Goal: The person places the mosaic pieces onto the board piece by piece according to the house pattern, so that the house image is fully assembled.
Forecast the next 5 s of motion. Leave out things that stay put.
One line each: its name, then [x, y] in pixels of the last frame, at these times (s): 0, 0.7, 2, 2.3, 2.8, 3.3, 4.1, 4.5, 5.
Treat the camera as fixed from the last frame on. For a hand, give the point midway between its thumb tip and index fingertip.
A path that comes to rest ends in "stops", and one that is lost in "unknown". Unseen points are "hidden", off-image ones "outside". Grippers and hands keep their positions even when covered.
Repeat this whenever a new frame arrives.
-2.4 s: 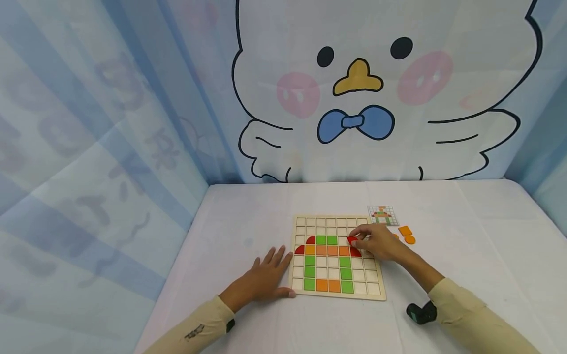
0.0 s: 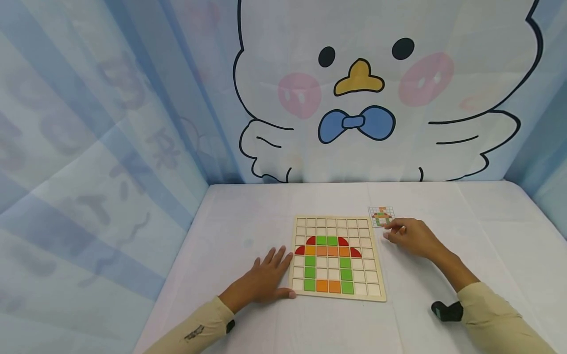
orange square tile: hidden [405, 231] [401, 227] [393, 228] [373, 231] [352, 231] [332, 231] stops
right hand: [385, 231] [404, 232] [400, 227] [392, 226] [375, 229] [355, 230] [334, 230] stops

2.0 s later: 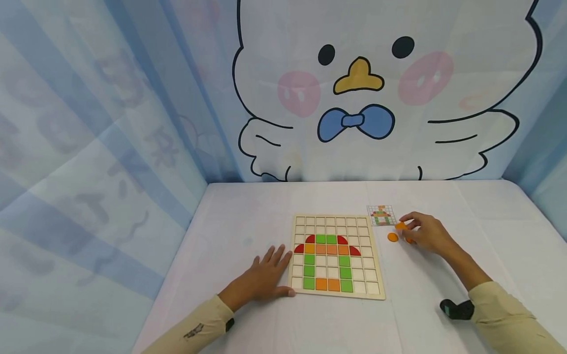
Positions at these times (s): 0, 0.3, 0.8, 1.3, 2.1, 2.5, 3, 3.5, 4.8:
orange square tile: [400, 226] [392, 227] [372, 229] [351, 230] [331, 229] stops
right hand: [399, 226] [391, 225] [374, 227] [354, 228] [333, 229] [333, 229] [337, 228] [370, 228] [387, 233]

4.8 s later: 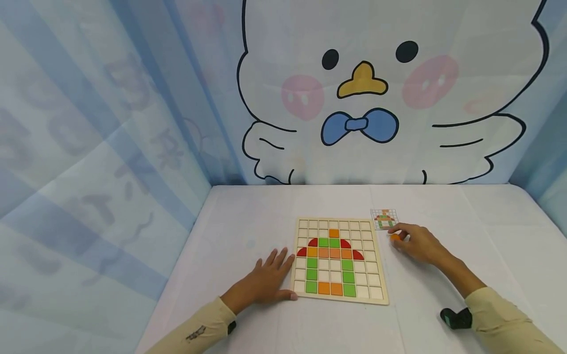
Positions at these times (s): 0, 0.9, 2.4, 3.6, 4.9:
orange round tile: [395, 238] [365, 229] [334, 225] stops
right hand: [390, 237] [364, 230] [333, 223] [371, 224] [413, 243]

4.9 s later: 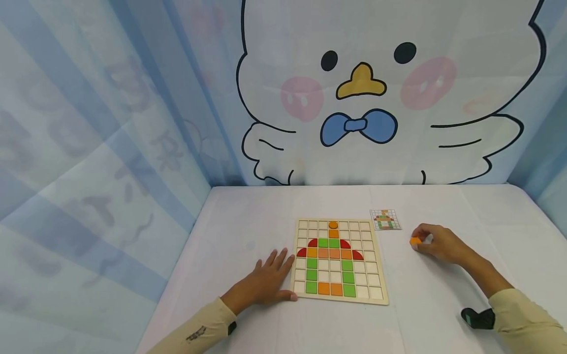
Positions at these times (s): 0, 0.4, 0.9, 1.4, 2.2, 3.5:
orange round tile: [415, 241] [412, 240] [402, 239] [382, 233] [350, 223] hidden
right hand: [413, 243] [410, 241] [401, 238] [382, 232] [351, 223] unknown

